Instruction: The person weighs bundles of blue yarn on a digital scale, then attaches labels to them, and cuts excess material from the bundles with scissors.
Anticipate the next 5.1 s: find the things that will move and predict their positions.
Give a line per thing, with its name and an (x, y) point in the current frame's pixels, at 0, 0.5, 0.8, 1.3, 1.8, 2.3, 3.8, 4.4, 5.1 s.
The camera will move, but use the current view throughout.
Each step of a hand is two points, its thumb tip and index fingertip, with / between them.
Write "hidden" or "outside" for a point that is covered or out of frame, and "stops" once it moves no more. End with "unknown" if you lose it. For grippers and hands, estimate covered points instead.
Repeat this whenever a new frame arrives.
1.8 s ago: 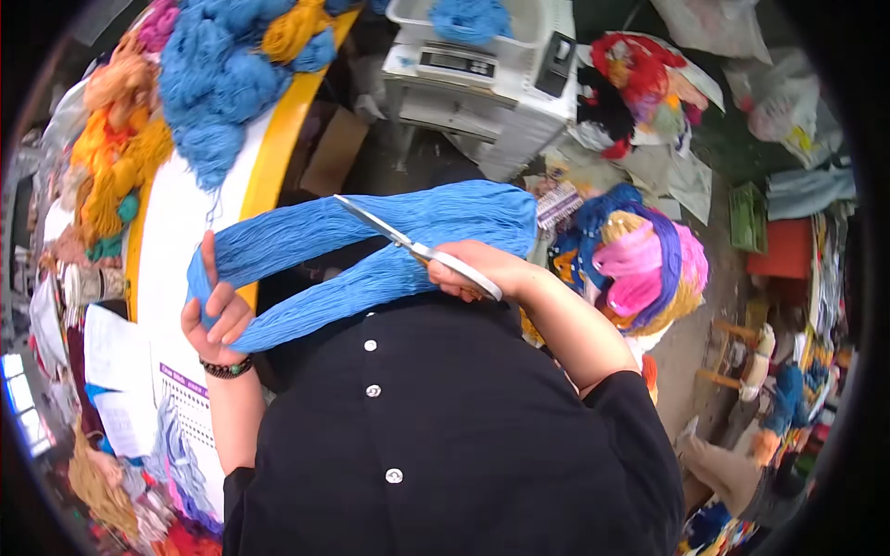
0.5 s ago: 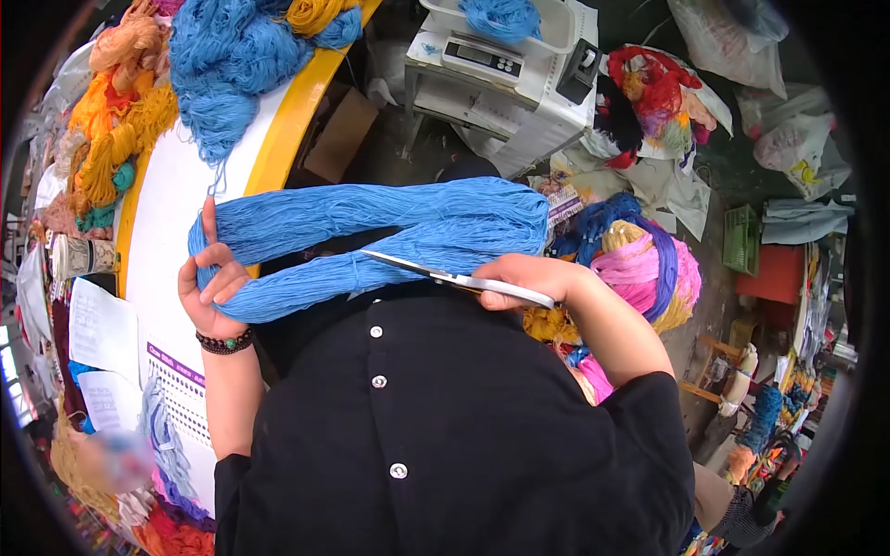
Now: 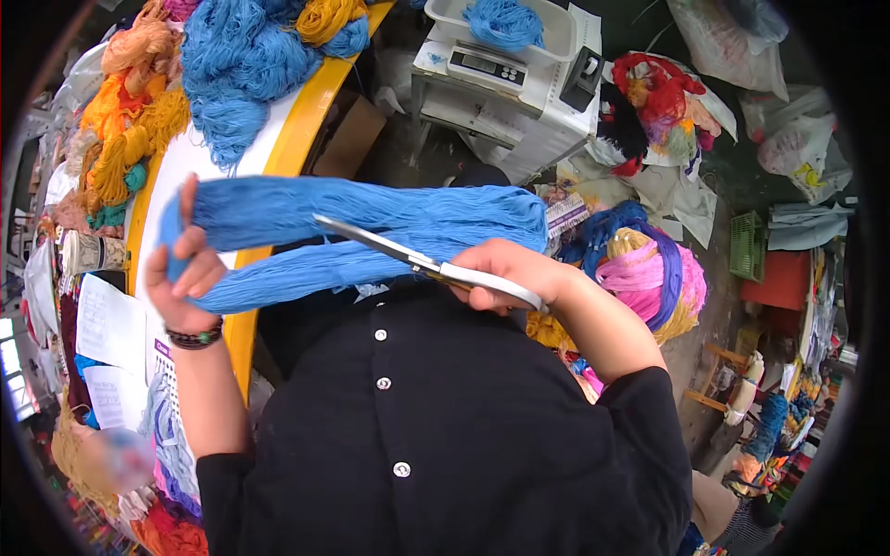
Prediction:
scissors with yellow and silver handles: (437, 268) (446, 241) (404, 255) (346, 234) (345, 250) (347, 268) (196, 213) stops
large blue yarn hank: (285, 213) (331, 213) (315, 193) (327, 214) (324, 241) (318, 258) (122, 228) (502, 264) (497, 240)
left hand: (162, 250)/(195, 180) (304, 180)/(341, 190) (280, 157)/(291, 187) (295, 245)/(302, 249) (308, 270)/(327, 254) (275, 289)/(299, 270) unknown
right hand: (466, 305)/(474, 300) (465, 289)/(463, 278) (453, 277)/(414, 289) (371, 265)/(388, 273) (374, 283)/(385, 284) (366, 296)/(397, 301) (229, 214)/(228, 277) (625, 327)/(584, 309) (598, 218)/(576, 197)

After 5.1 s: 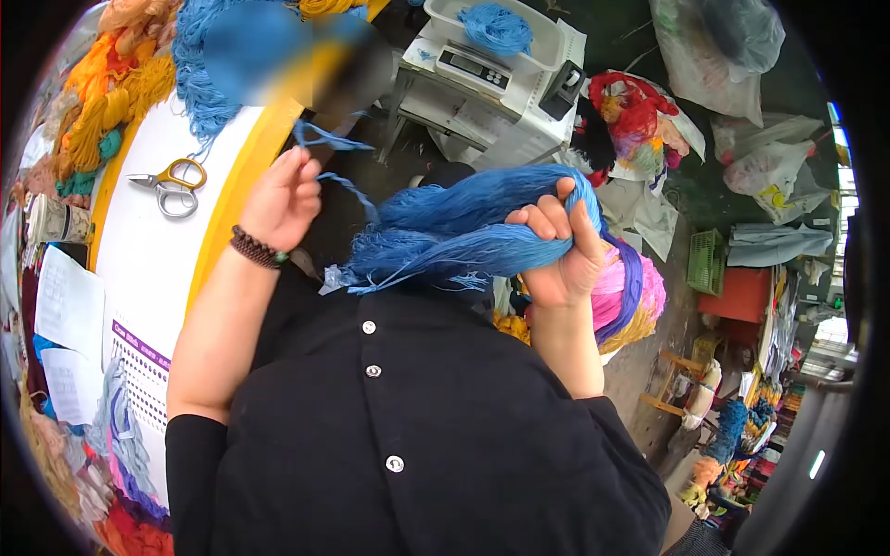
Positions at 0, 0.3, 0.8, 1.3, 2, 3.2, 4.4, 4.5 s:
large blue yarn hank: (487, 222) (459, 218) (423, 231) (424, 221) (404, 208) (467, 191) (486, 201) (476, 193)
blue yarn scraps: (323, 143) (320, 164) (317, 202) (296, 242) (309, 236) (111, 282) (252, 287) (248, 315)
left hand: (312, 160)/(320, 173) (367, 273)/(370, 278) (302, 193)/(308, 203) (288, 228)/(283, 240) (317, 250)/(319, 242) (104, 283)/(112, 293) (252, 299)/(257, 314) (244, 332)/(249, 345)
right hand: (584, 207)/(566, 187) (551, 185)/(530, 169) (517, 175)/(499, 170) (521, 157)/(510, 155) (457, 130)/(447, 133) (568, 108)/(552, 109) (607, 104)/(584, 106) (588, 92)/(562, 93)

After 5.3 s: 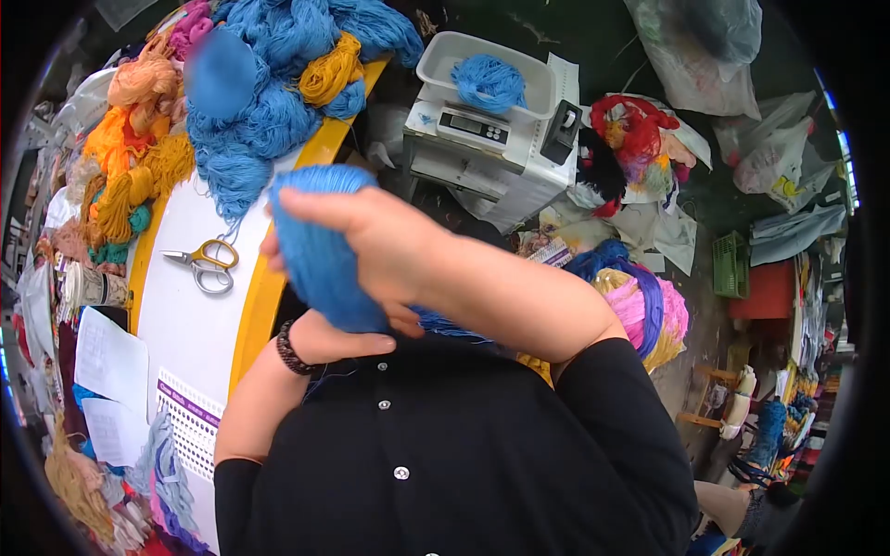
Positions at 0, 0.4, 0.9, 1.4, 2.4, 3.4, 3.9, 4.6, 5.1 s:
large blue yarn hank: (325, 257) (321, 285) (305, 288) (304, 281) (278, 294) (310, 287) (338, 281) (344, 256) (358, 266)
thin bunch of long blue yarn strands: hidden hidden (337, 260) (338, 260) (658, 263) (582, 109) (501, 17) hidden hidden
left hand: (377, 343)/(390, 304) (326, 282)/(346, 234) (327, 285)/(332, 264) (334, 271)/(338, 264) (151, 259)/(151, 279) unknown
right hand: (293, 195)/(280, 219) (356, 269)/(349, 259) (349, 280)/(344, 277) (351, 271)/(346, 274) (776, 249)/(773, 252) unknown

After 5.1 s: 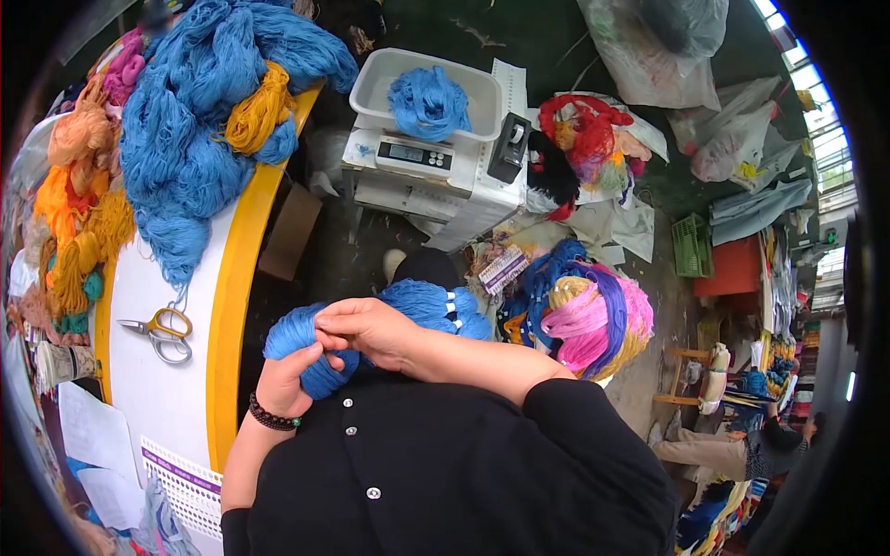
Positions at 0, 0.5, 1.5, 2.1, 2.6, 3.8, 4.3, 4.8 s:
large blue yarn hank: (306, 343) (309, 343) (254, 367) (232, 390) (236, 380) (304, 365) (300, 360) (296, 356)
thin bunch of long blue yarn strands: hidden hidden (268, 369) (313, 303) (308, 281) (570, 68) (489, 40) (447, 31)
left hand: (317, 346)/(329, 340) (316, 340)/(324, 342) (263, 364)/(291, 359) (254, 365)/(267, 354) (266, 356)/(274, 351) (284, 358)/(284, 367) unknown
right hand: (322, 312)/(324, 333) (369, 241)/(371, 237) (296, 441)/(283, 418) (282, 357)/(272, 359) (288, 355)/(281, 364) unknown

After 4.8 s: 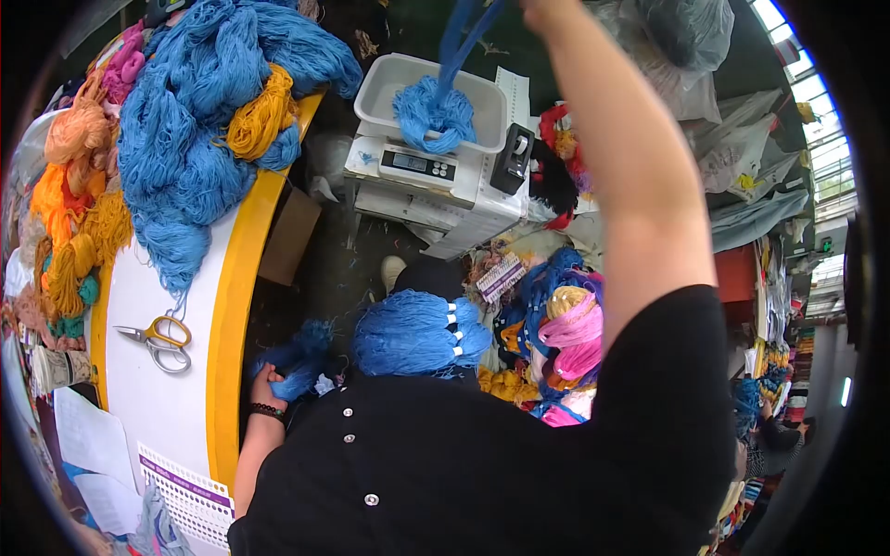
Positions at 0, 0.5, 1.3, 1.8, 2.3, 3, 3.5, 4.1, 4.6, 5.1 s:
large blue yarn hank: (295, 364) (300, 366) (307, 361) (306, 360) (308, 361) (261, 401) (214, 428) (236, 455) (240, 447) (251, 462)
small blue yarn bundle: (434, 115) (434, 115) (434, 115) (434, 115) (430, 114) (462, 43) (325, 366) (334, 383) (306, 379) (317, 419)
small white number label: hidden hidden hidden hidden (449, 114) (331, 225) (206, 396) (307, 416) (310, 432) (333, 483)
left hand: (266, 362)/(269, 367) (270, 360)/(273, 367) (272, 361)/(275, 368) (274, 361)/(277, 367) (268, 357)/(283, 361) (181, 423)/(199, 392) (253, 444)/(235, 352) (292, 451)/(293, 442) (299, 447)/(300, 439) (293, 467)/(305, 477)
right hand: outside (493, 153)/(496, 148) (511, 201)/(513, 199) (513, 201)/(515, 201) (442, 166)/(457, 117) unknown

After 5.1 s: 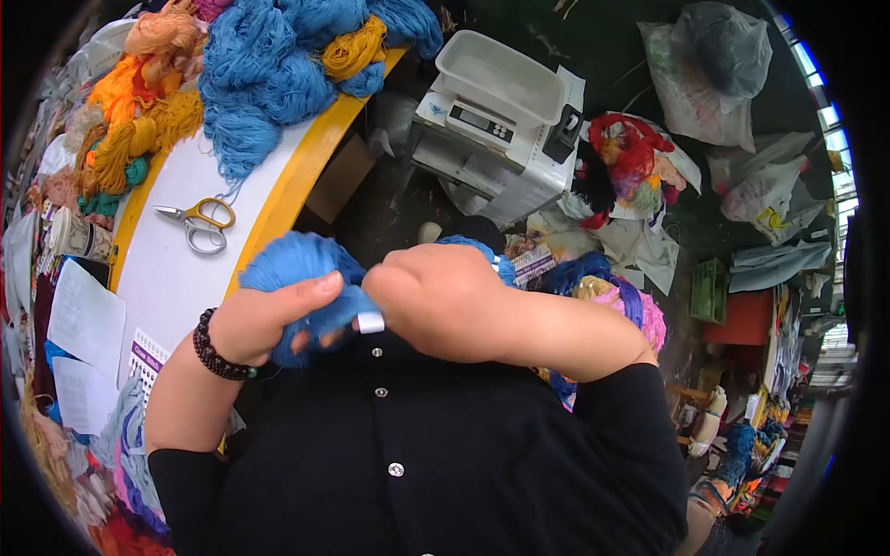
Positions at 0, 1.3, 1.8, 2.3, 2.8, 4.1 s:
large blue yarn hank: (292, 268) (335, 244) (362, 225) (366, 226) (342, 220) (308, 245)
small blue yarn bundle: (348, 309) (388, 268) (396, 259) (398, 260) (392, 251) (365, 269)
small white number label: (370, 322) (391, 249) (404, 240) (408, 239) (394, 224) hidden
left hand: (340, 278)/(341, 309) (382, 251)/(378, 249) (397, 240)/(392, 239) (404, 240)/(396, 240) (386, 226)/(382, 226) (357, 238)/(362, 243)
right hand: (375, 316)/(389, 296) (517, 156)/(511, 158) (569, 142)/(571, 147) (566, 148)/(568, 150) (555, 158)/(559, 163) (389, 247)/(386, 232)

